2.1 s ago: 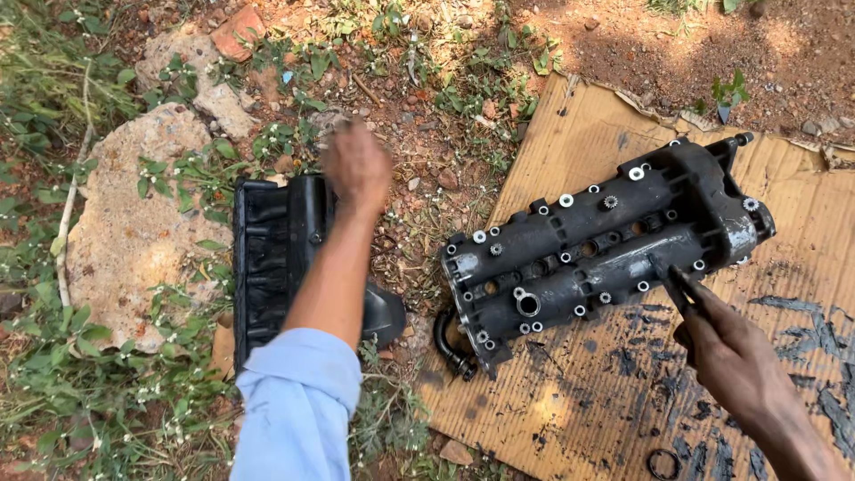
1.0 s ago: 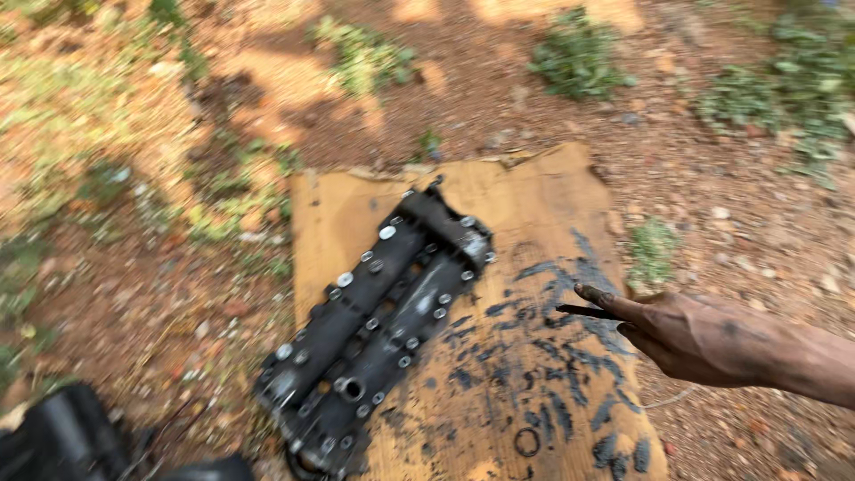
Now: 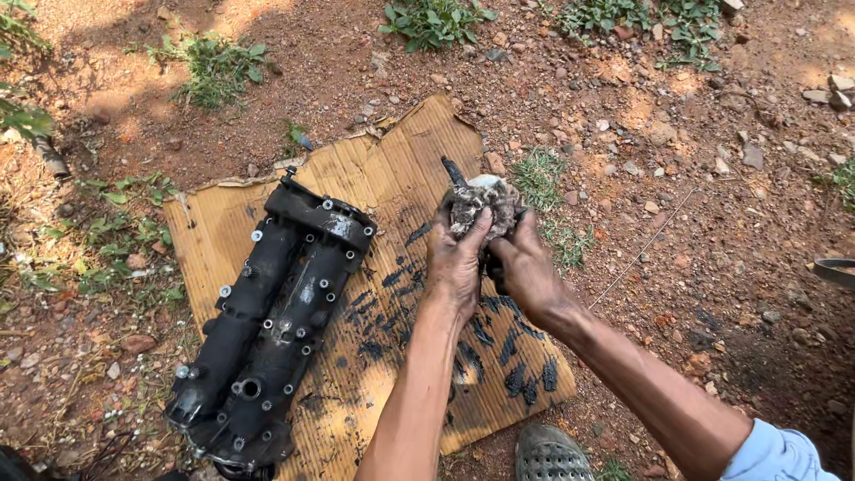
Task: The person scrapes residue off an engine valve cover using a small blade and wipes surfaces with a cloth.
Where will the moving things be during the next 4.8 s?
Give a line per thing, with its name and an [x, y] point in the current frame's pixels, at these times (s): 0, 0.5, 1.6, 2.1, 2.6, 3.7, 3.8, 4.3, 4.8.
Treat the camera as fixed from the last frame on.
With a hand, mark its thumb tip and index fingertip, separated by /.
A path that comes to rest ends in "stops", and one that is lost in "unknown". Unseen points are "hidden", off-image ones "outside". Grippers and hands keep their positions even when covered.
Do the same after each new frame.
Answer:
small black-handled knife: [461, 183] [486, 252] [433, 188] [427, 186] [420, 196] [429, 231] [419, 165] [445, 246] [325, 177]
greasy cotton rag: [484, 207] [450, 195] [446, 266] [449, 218] [455, 218] [492, 170] [427, 212] [507, 113] [406, 239]
left hand: [489, 218]/[462, 195] [451, 191]/[447, 188] [441, 235]/[461, 234] [440, 245]/[446, 241] [436, 248]/[446, 240] [445, 287]/[448, 300] [444, 272]/[454, 282] [459, 295]/[469, 308] [358, 209]/[377, 215]
right hand: [499, 239]/[490, 234] [500, 268]/[508, 254] [453, 236]/[431, 237] [486, 183]/[440, 232] [468, 214]/[453, 215] [542, 124]/[498, 147] [453, 199]/[426, 209] [532, 85]/[503, 106] [430, 297]/[403, 267]

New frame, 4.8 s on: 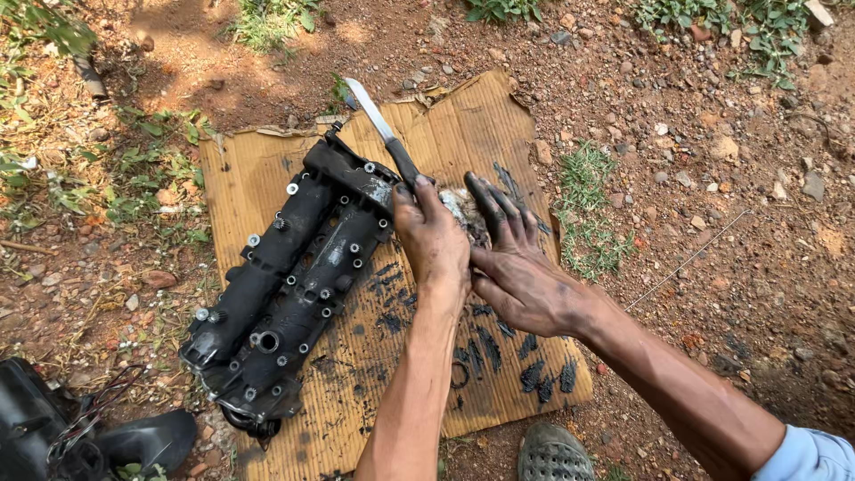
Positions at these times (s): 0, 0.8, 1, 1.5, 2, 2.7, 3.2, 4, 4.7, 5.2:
small black-handled knife: [391, 142] [422, 126] [438, 187] [297, 191] [109, 402] [279, 281] [287, 263] [362, 346] [352, 380] [352, 380]
greasy cotton rag: [468, 216] [476, 207] [505, 229] [449, 250] [510, 166] [380, 305] [343, 362] [459, 303] [490, 325] [451, 339]
black rubber O-ring: [457, 374] [457, 374] [457, 374] [457, 374] [457, 374] [457, 374] [457, 374] [457, 374] [447, 357] [430, 323]
left hand: [421, 179]/[436, 188] [449, 171]/[462, 176] [474, 222]/[495, 209] [281, 225]/[265, 218] [69, 448]/[73, 441] [307, 303]/[307, 299] [311, 289]/[320, 283] [384, 389]/[370, 370] [454, 356]/[437, 341] [443, 349]/[425, 321]
right hand: [479, 280]/[454, 245] [550, 236]/[539, 180] [514, 224]/[506, 197] [465, 262]/[448, 234] [504, 160]/[498, 152] [409, 302]/[392, 299] [361, 367]/[342, 371] [471, 300]/[467, 293] [493, 331]/[478, 306] [469, 344]/[439, 310]

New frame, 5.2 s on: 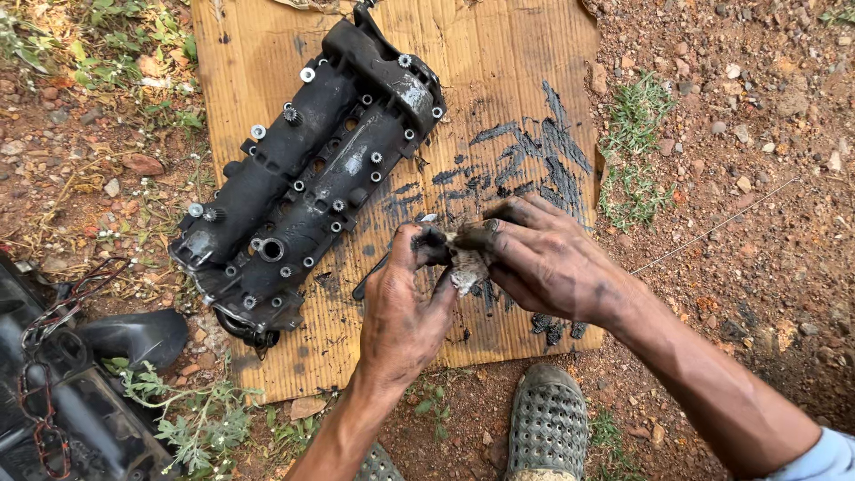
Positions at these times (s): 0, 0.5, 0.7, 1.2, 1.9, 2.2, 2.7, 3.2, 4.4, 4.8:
greasy cotton rag: [470, 265] [504, 248] [490, 252] [465, 222] [460, 236] [450, 232] [443, 245] [463, 242] [501, 261] [453, 256]
black rubber O-ring: [448, 243] [462, 250] [455, 210] [457, 204] [460, 197] [470, 208] [463, 223] [479, 228] [536, 241] [590, 161]
left hand: [459, 273]/[443, 241] [460, 263]/[436, 238] [430, 240]/[400, 212] [444, 236]/[451, 221] [438, 266]/[441, 222] [463, 245]/[445, 214] [461, 234]/[450, 228] [427, 228]/[437, 202] [515, 277]/[504, 259] [430, 276]/[411, 236]
right hand: [488, 271]/[464, 231] [509, 249]/[503, 221] [508, 240]/[493, 219] [470, 251]/[454, 198] [485, 223]/[473, 197] [490, 232]/[475, 218] [490, 228]/[471, 238] [516, 236]/[500, 252] [573, 233]/[544, 208] [648, 169]/[624, 164]

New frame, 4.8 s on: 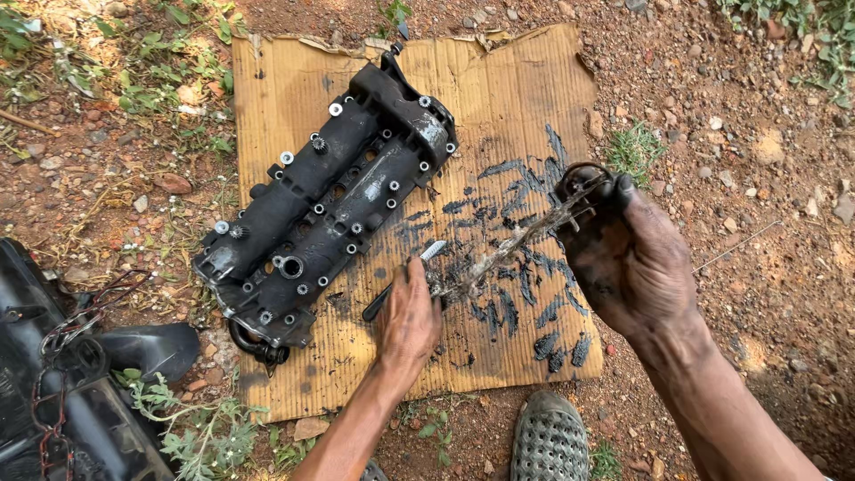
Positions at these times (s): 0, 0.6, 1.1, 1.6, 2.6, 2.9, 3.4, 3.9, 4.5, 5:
small black-handled knife: [398, 282] [398, 282] [398, 282] [398, 282] [392, 276] [379, 284] [367, 280] [400, 282] [391, 275] [401, 275]
greasy cotton rag: [452, 278] [432, 280] [416, 282] [416, 282] [405, 317] [485, 237] [507, 196] [510, 237] [525, 241] [488, 316]
black rubber O-ring: [583, 184] [513, 224] [147, 299] outside hidden hidden hidden hidden hidden hidden
left hand: [429, 297]/[412, 258] [506, 244]/[505, 240] [183, 285]/[181, 276] outside [358, 307]/[366, 283] [359, 306]/[351, 284] [356, 308]/[353, 306] [387, 307]/[381, 310] [379, 305]/[374, 309] [387, 304]/[381, 310]
right hand: [633, 193]/[612, 188] [527, 237]/[511, 219] [477, 243]/[486, 190] [456, 253]/[456, 218] [429, 338]/[402, 328] [503, 260]/[465, 243] [515, 214]/[487, 202] [528, 271]/[515, 240] [541, 274]/[515, 261] [522, 334]/[498, 330]

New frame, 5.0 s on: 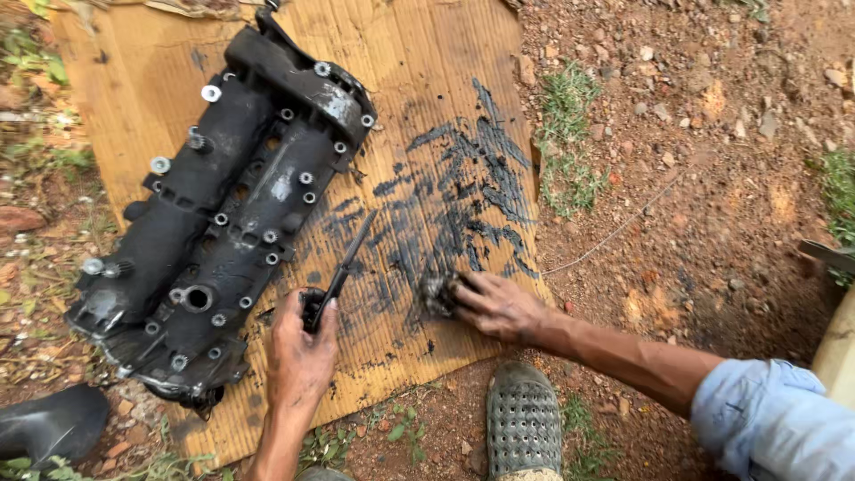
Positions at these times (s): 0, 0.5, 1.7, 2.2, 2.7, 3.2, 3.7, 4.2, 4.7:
small black-handled knife: [343, 270] [357, 270] [376, 280] [378, 280] [377, 283] [366, 276] [384, 274] [362, 265] [364, 152]
greasy cotton rag: [442, 294] [468, 285] [505, 311] [512, 307] [496, 178] [469, 132] [524, 43] [471, 32] [471, 32]
left hand: [333, 305]/[327, 312] [345, 300]/[337, 302] [360, 313]/[353, 314] [361, 314]/[356, 316] [360, 315]/[352, 308] [351, 309]/[349, 310] [379, 318]/[378, 317] [366, 328]/[366, 311] [346, 249]/[327, 235]
right hand: [477, 307]/[454, 307] [506, 300]/[485, 302] [534, 325]/[511, 328] [555, 310]/[527, 320] [516, 194]/[501, 185] [505, 152]/[475, 146] [520, 86]/[524, 49] [426, 216]/[420, 184] [365, 178]/[361, 172]

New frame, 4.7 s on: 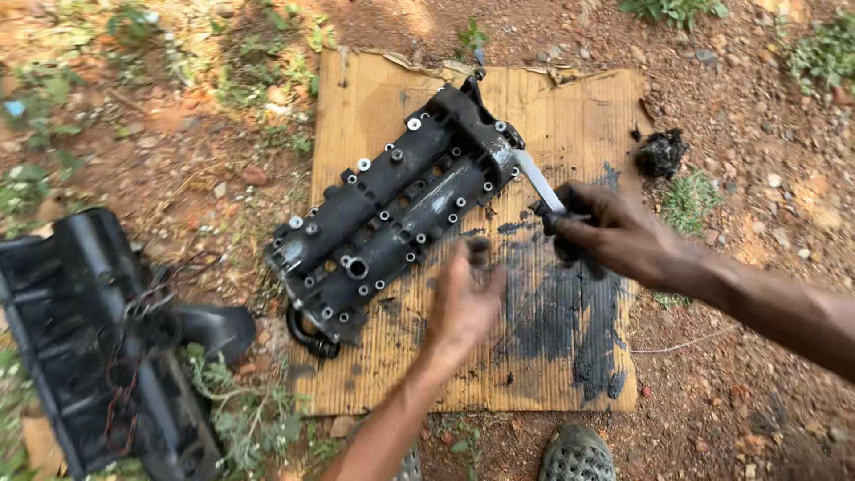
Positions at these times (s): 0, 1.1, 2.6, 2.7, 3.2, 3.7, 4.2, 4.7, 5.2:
small black-handled knife: [554, 204] [471, 201] [492, 184] [508, 169] [496, 164] [495, 150] [491, 160] [498, 163] [497, 169]
black engine valve cover: [397, 214] [418, 188] [412, 181] [417, 175] [417, 187] [427, 184] [418, 187] [417, 188] [424, 189]
left hand: [506, 273]/[490, 257] [437, 220]/[396, 118] [424, 165]/[409, 124] [422, 166]/[409, 125] [419, 175]/[400, 134] [443, 220]/[407, 133] [444, 224]/[403, 134] [434, 221]/[401, 136] [443, 224]/[403, 139]
right hand: [552, 224]/[542, 218] [484, 206]/[471, 195] [506, 200]/[496, 194] [522, 192]/[512, 187] [513, 178]/[504, 180] [514, 158]/[503, 160] [509, 167]/[500, 169] [516, 173]/[506, 171] [507, 180]/[498, 189]

